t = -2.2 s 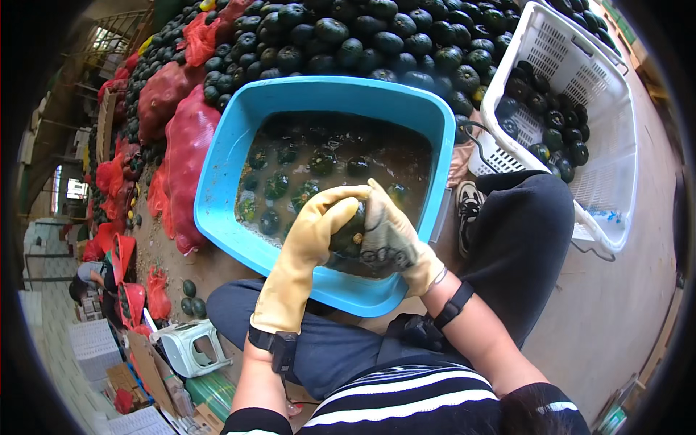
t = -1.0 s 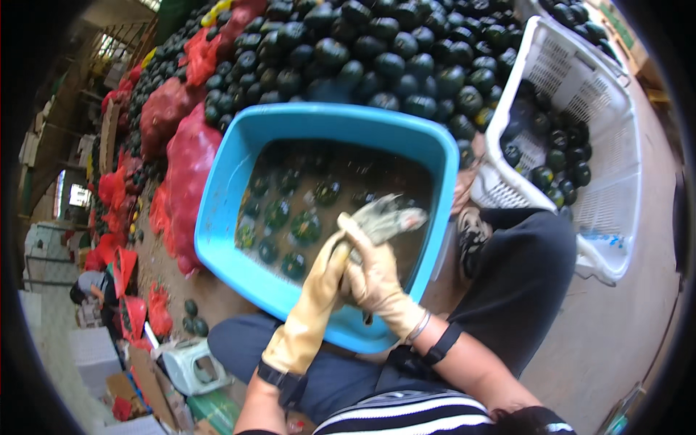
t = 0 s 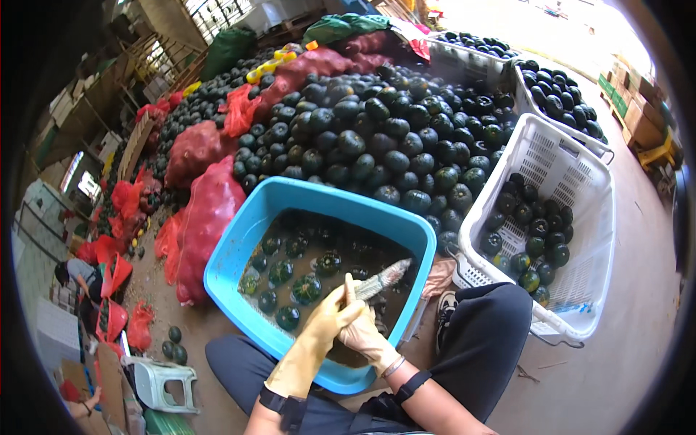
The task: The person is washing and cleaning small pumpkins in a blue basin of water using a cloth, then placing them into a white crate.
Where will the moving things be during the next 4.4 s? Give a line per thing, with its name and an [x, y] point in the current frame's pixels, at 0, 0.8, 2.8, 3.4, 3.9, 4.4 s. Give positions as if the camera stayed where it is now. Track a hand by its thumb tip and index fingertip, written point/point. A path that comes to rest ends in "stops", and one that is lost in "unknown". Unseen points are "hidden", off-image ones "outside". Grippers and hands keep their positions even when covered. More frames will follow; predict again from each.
grey-green cloth: [377, 285] [387, 289] [372, 308] [373, 318] stops
small green pumpkin with yellow stem: hidden hidden [345, 308] [347, 319] [343, 322] [339, 173]
left hand: [364, 303]/[365, 287] [371, 319]/[366, 309] [353, 325]/[328, 292] [327, 271]/[338, 275] [338, 300]/[336, 289] [310, 182]/[336, 183]
right hand: [331, 307]/[347, 278] [391, 314]/[377, 303] [346, 307]/[353, 295] [341, 309]/[343, 300] [344, 310]/[349, 301] [376, 290]/[371, 295]

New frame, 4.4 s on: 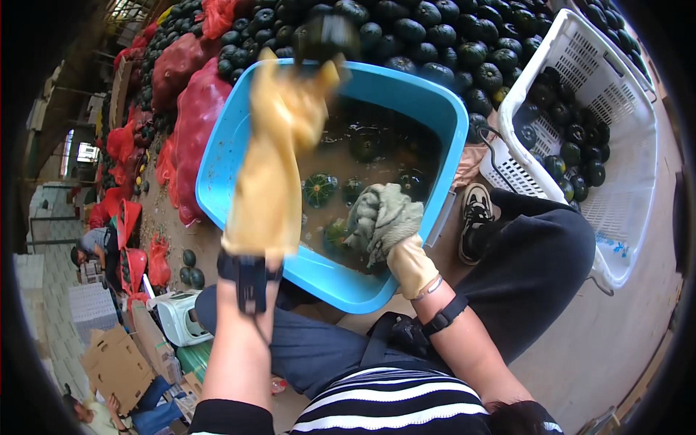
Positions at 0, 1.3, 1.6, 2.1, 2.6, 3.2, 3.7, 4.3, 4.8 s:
grey-green cloth: [383, 220] [402, 213] [382, 224] [388, 216] [395, 206] [382, 223] [389, 215] [394, 219] [391, 214]
small dark green pumpkin: hidden [363, 203] [339, 221] [347, 236] [348, 202] outside hidden hidden hidden
left hand: [286, 58]/[323, 54] [391, 231]/[330, 163] [347, 219]/[330, 192] [339, 181]/[358, 192] [366, 211]/[323, 167] [261, 29]/[313, 19] [389, 153]/[369, 128] [390, 211]/[395, 204] [401, 215]/[407, 215]
right hand: [388, 184]/[382, 191] [369, 192]/[366, 183] [360, 210]/[360, 189] [351, 227]/[345, 210] [360, 205]/[355, 210] [369, 195]/[365, 204] [373, 226]/[373, 213] [371, 227]/[369, 219] [367, 228]/[365, 222]

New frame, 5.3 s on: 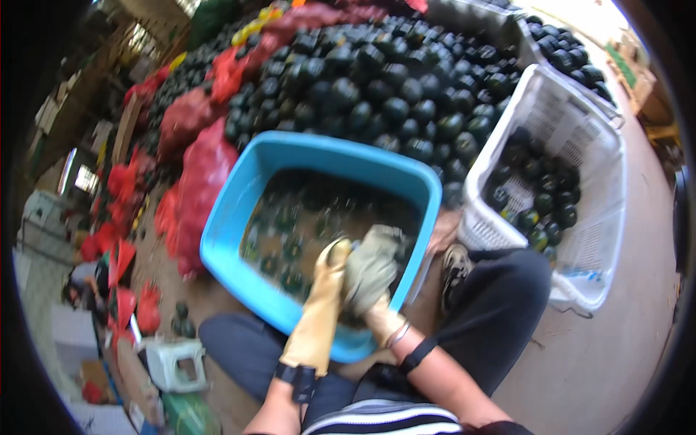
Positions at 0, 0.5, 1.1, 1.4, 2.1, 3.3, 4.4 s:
grey-green cloth: [371, 266] [370, 278] [389, 283] [395, 276] [376, 276] [365, 291] [375, 283]
small dark green pumpkin: hidden [334, 277] [354, 293] [371, 264] [341, 286] [312, 143] hidden
left hand: [345, 245]/[343, 240] [347, 285]/[332, 262] [349, 246]/[366, 254] [385, 269]/[371, 235] [330, 264]/[336, 253] [293, 153]/[339, 154] [339, 222]/[364, 223]
right hand: [356, 263]/[361, 257] [356, 270]/[369, 266] [350, 299]/[354, 270] [366, 264]/[362, 247] [352, 275]/[354, 262] [382, 261]/[373, 270] [360, 269]/[358, 266]

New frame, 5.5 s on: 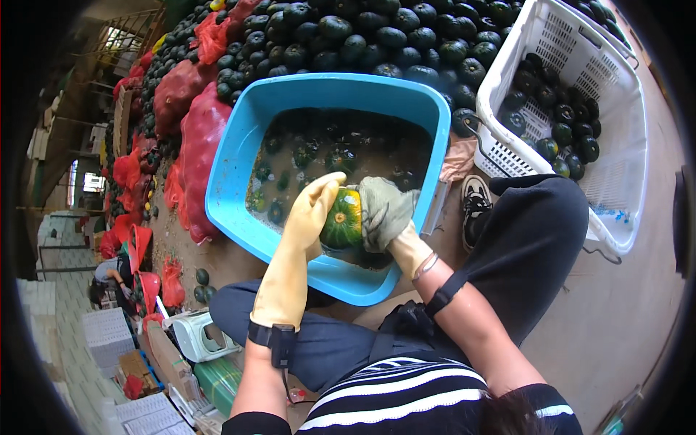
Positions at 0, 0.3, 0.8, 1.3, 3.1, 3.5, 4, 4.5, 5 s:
grey-green cloth: [385, 211] [400, 205] [388, 215] [375, 215] [384, 216] [390, 211] [382, 207] [384, 222] [387, 216]
green pumpkin with orange patch: [344, 219] [362, 226] [342, 189] [337, 221] outside hidden hidden hidden hidden
small dark green pumpkin: hidden hidden hidden hidden hidden hidden [350, 192] [347, 194] [352, 233]
left hand: [338, 186]/[346, 181] [361, 179]/[373, 189] [344, 183]/[324, 162] [320, 191]/[337, 186] [361, 83]/[356, 83] [386, 165]/[379, 148] [368, 217]/[353, 162] [380, 207]/[326, 159] [357, 232]/[343, 200]
right hand: [355, 203]/[358, 204] [358, 213]/[352, 192] [361, 204]/[353, 191] [349, 226]/[347, 204] [389, 184]/[375, 179] [365, 228]/[368, 223] [352, 204]/[364, 177] [357, 204]/[357, 184] [351, 227]/[347, 201]

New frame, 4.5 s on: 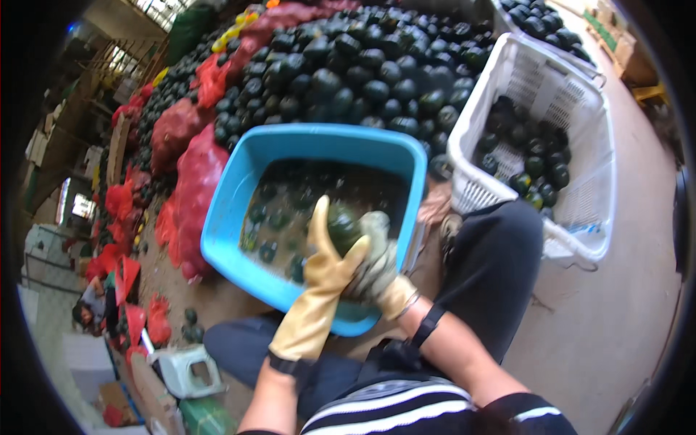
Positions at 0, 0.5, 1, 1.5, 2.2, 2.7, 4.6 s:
grey-green cloth: [375, 257] [378, 252] [386, 257] [378, 251] [384, 246] [398, 248] [377, 258]
small dark green pumpkin: [343, 232] [346, 268] [351, 252] [342, 254] hidden hidden hidden
left hand: [372, 243]/[326, 201] [350, 266]/[338, 239] [341, 219]/[349, 217] [352, 256]/[347, 229] [384, 204]/[368, 183] [376, 234]/[373, 216] [356, 271]/[347, 231]
right hand: [352, 240]/[352, 223] [345, 262]/[342, 239] [350, 255]/[355, 230] [352, 248]/[357, 244] [383, 220]/[377, 226] [361, 233]/[363, 234] [353, 254]/[355, 232]

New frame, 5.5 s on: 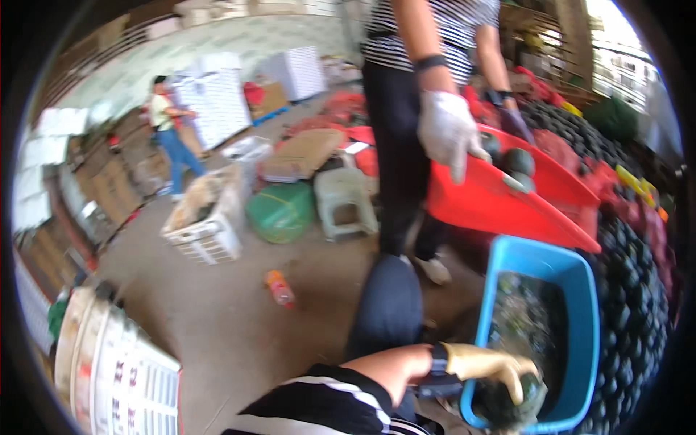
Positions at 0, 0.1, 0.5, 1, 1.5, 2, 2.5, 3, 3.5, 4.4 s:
grey-green cloth: [511, 409] [507, 392] [510, 400] [512, 393] [516, 392] [506, 387] [516, 395] [514, 396] [526, 405] [504, 401]
small green striped pumpkin: [524, 388] [504, 374] [506, 370] [510, 365] [505, 359] [506, 366] [521, 367] [505, 379] [526, 386] [593, 334]
left hand: [512, 389]/[523, 380] [507, 365]/[518, 360] [511, 388]/[525, 377] [501, 362]/[515, 358] [512, 369]/[525, 362] [493, 379]/[510, 371] [514, 388]/[533, 366] [531, 363]/[526, 365] [524, 401]/[545, 372] [603, 307]/[595, 329]
right hand: [512, 380]/[522, 375] [502, 372]/[513, 369] [519, 384]/[519, 380] [511, 377]/[524, 375] [510, 377]/[528, 379] [494, 377]/[508, 370] [504, 376]/[518, 373] [509, 375]/[521, 368] [524, 380]/[537, 371] [519, 385]/[518, 382]

